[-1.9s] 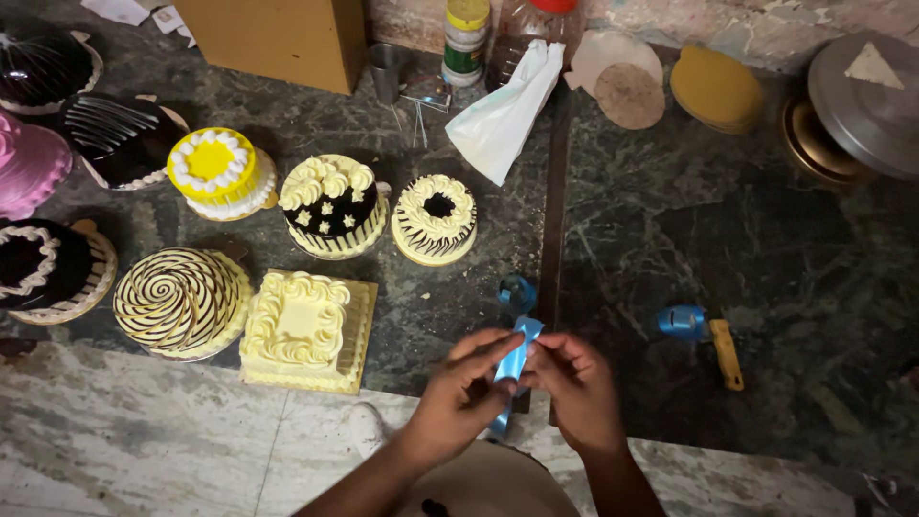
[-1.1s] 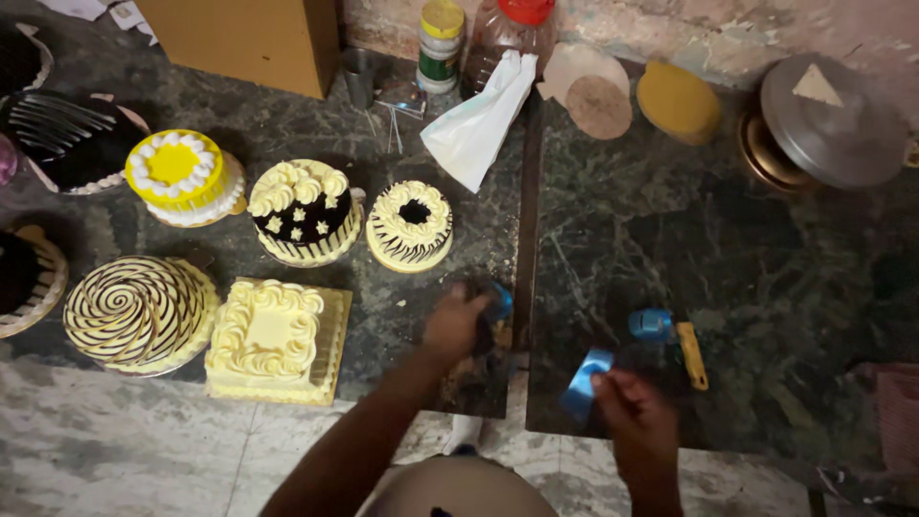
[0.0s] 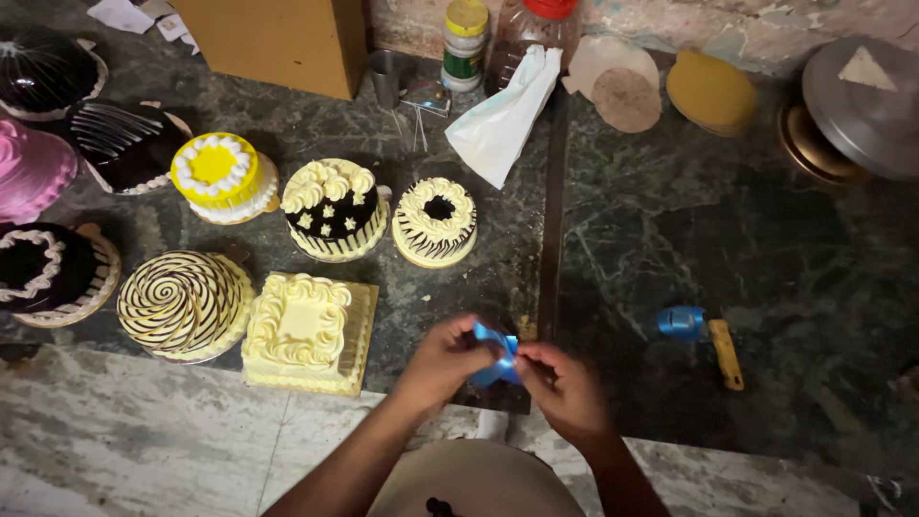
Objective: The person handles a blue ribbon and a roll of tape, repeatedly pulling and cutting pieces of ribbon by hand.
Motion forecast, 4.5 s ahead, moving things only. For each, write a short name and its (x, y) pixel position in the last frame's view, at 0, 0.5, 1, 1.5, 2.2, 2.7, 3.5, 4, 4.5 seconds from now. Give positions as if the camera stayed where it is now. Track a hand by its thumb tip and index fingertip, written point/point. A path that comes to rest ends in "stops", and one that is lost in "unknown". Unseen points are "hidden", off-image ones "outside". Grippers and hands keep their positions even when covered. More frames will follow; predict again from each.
blue ribbon piece: (505, 365) (512, 357) (502, 372) (518, 369) (503, 363) (521, 375) (504, 396) (514, 395) (523, 391)
curled blue ribbon piece: (487, 342) (492, 390) hidden hidden hidden (507, 345) stops
left hand: (503, 364)/(507, 348) (489, 371)/(488, 363) (496, 390)/(488, 326) (499, 375)/(499, 353) (483, 349)/(480, 345) (468, 370)/(466, 354) (467, 389)/(476, 380) (504, 386)/(508, 366) (510, 376)/(517, 362)
right hand: (519, 363)/(517, 353) (523, 360)/(523, 350) (517, 377)/(509, 363) (532, 373)/(530, 361) (522, 381)/(520, 370) (567, 389)/(563, 378) (542, 421)/(540, 378) (525, 401)/(526, 382) (530, 393)/(529, 374)

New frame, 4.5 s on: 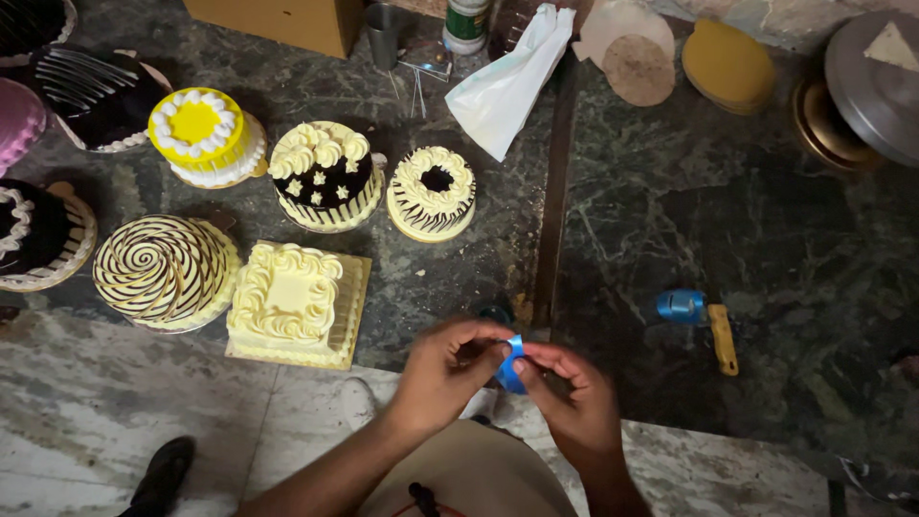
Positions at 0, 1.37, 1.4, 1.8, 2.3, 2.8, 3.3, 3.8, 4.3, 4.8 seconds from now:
blue ribbon piece: (513, 366) (602, 411) (600, 412) (522, 355) (521, 320) (526, 335) (619, 358) (520, 332) (498, 310) (461, 326)
curled blue ribbon piece: (495, 313) (494, 302) (496, 305) (509, 315) (507, 342) (516, 365) hidden hidden hidden hidden
left hand: (501, 351)/(509, 337) (483, 312)/(486, 291) (484, 306)/(485, 287) (496, 335)/(486, 328) (506, 357)/(510, 330) (516, 367)/(516, 327) (505, 355)/(512, 336) (511, 324)/(522, 321) (485, 315)/(478, 295) (443, 322)/(444, 321)
right hand: (520, 369)/(519, 350) (622, 405)/(624, 396) (618, 405)/(620, 396) (532, 352)/(533, 345) (530, 331)/(528, 322) (548, 328)/(545, 318) (644, 361)/(640, 352) (535, 330)/(531, 319) (511, 314)/(507, 305) (484, 326)/(486, 308)

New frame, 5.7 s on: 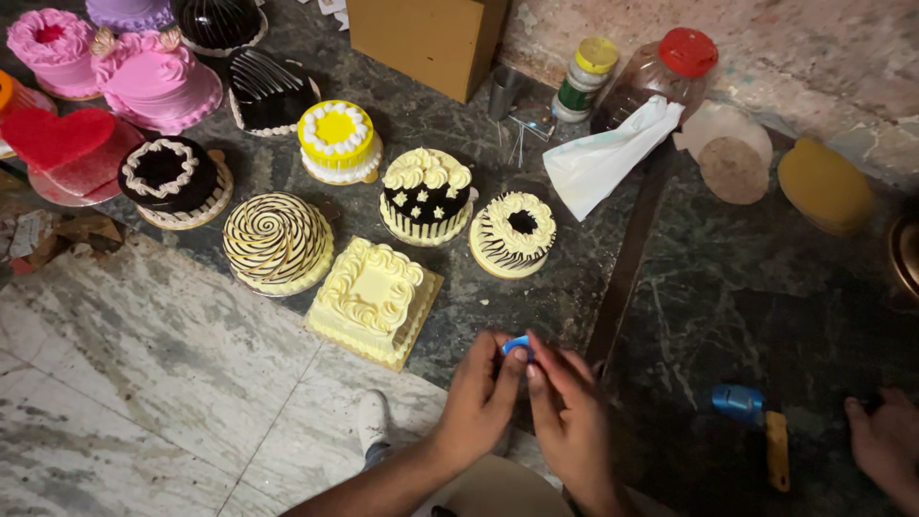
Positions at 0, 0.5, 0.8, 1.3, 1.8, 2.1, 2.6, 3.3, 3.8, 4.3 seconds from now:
blue ribbon piece: (517, 348) (539, 390) (547, 383) (552, 402) (549, 405) (536, 408) (529, 399) (531, 388) stops
left hand: (519, 353)/(513, 354) (530, 361)/(527, 350) (523, 361)/(516, 354) (507, 393)/(512, 384) (500, 396)/(505, 383) (507, 411)/(520, 396) (522, 378)/(522, 371) (525, 386)/(532, 368) (523, 385)/(525, 350) (520, 393)/(524, 357)
right hand: (532, 370)/(531, 337) (545, 382)/(546, 368) (559, 398)/(556, 371) (579, 414)/(577, 398) (568, 412)/(567, 401) (549, 424)/(549, 396) (539, 414)/(537, 404) (547, 389)/(548, 365) (541, 391)/(532, 370) (543, 398)/(536, 370)

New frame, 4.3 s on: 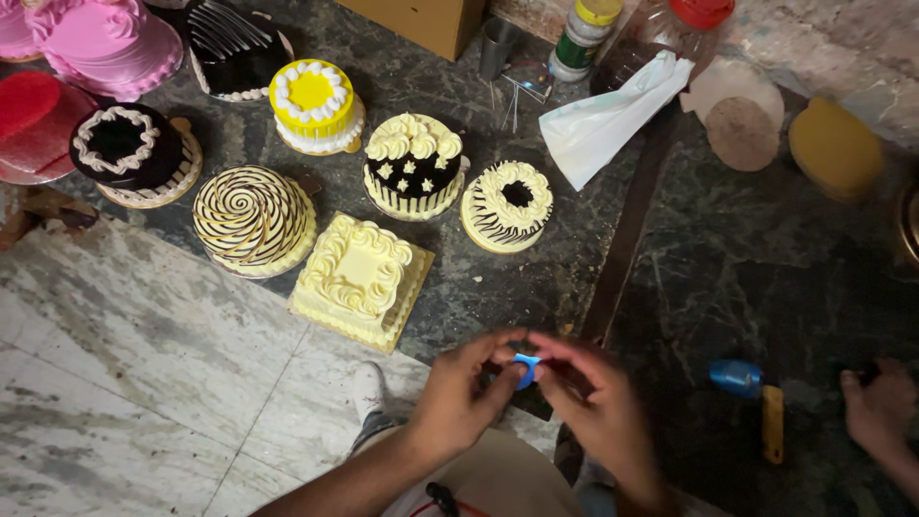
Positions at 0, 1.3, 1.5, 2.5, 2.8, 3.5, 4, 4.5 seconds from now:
blue ribbon piece: (526, 369) (518, 365) (524, 348) (516, 370) (518, 380) (517, 378) (524, 346) (528, 367)
left hand: (515, 372)/(518, 335) (506, 341)/(511, 317) (515, 358)/(515, 316) (514, 371)/(509, 363) (494, 376)/(504, 367) (496, 367)/(511, 356) (507, 350)/(509, 325) (517, 360)/(525, 351)
right hand: (538, 376)/(531, 346) (532, 366)/(532, 347) (544, 358)/(544, 340) (539, 389)/(532, 368) (544, 396)/(532, 375) (544, 392)/(532, 370) (550, 367)/(542, 349) (550, 363)/(543, 337)

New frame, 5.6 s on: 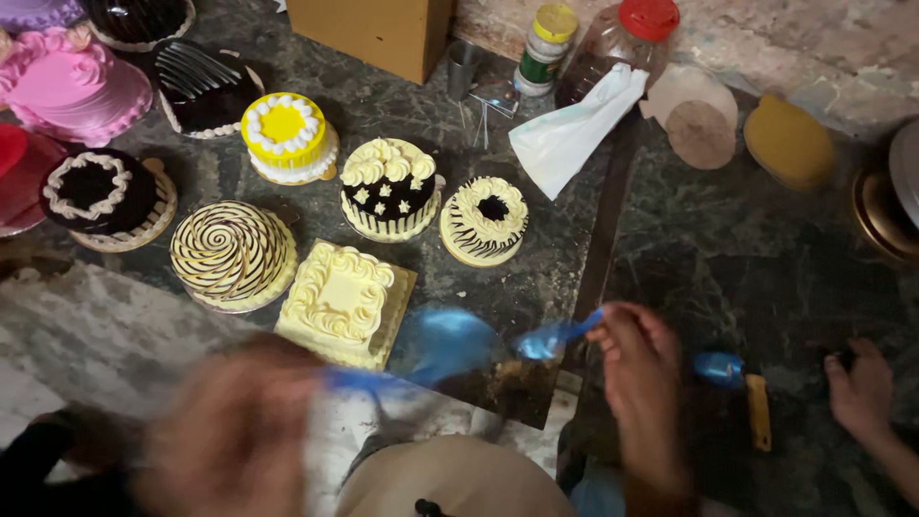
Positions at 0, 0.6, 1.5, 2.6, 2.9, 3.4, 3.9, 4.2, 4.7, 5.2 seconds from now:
blue ribbon piece: (431, 352) (445, 364) (494, 355) (480, 327) (471, 316) (464, 320) (442, 324) stops
curled blue ribbon piece: (553, 337) (490, 300) stops
thin blue ribbon strip: hidden hidden hidden hidden hidden (534, 312) (502, 330) (503, 335) (494, 340) (501, 371)
left hand: (291, 391)/(295, 394) (433, 377)/(436, 364) (481, 382)/(482, 367) (470, 325)/(470, 323) (452, 327)/(449, 308) (434, 347)/(432, 324) (489, 341)/(486, 316) (498, 354)/(496, 355) (465, 357)/(480, 362) (462, 367)/(474, 358)
right hand: (610, 313)/(602, 308) (507, 320)/(511, 312) (501, 378)/(502, 365) (505, 326)/(506, 321) (489, 338)/(497, 332) (532, 311)/(540, 307) (520, 329)/(523, 324) (531, 330)/(528, 316) (538, 316)/(534, 310) (538, 355)/(531, 348)

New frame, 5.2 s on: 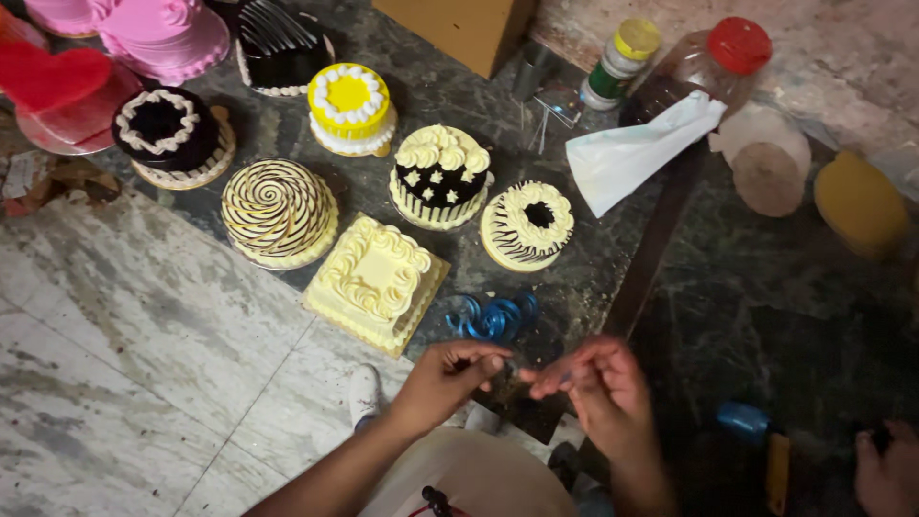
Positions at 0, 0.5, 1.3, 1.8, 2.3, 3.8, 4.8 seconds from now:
thin blue ribbon strip: (538, 375) (519, 390) (520, 395) (510, 394) (514, 387) hidden (569, 207)
left hand: (496, 363)/(508, 357) (499, 387)/(510, 362) (504, 404)/(519, 396) (499, 388)/(509, 390) (503, 384)/(512, 389) (332, 398)/(334, 396) (339, 410)/(341, 410)
right hand: (583, 367)/(575, 358) (537, 397)/(535, 383) (522, 404)/(544, 384) (514, 416)/(528, 408) (517, 409)/(527, 399) (580, 210)/(582, 202) (596, 218)/(603, 198)

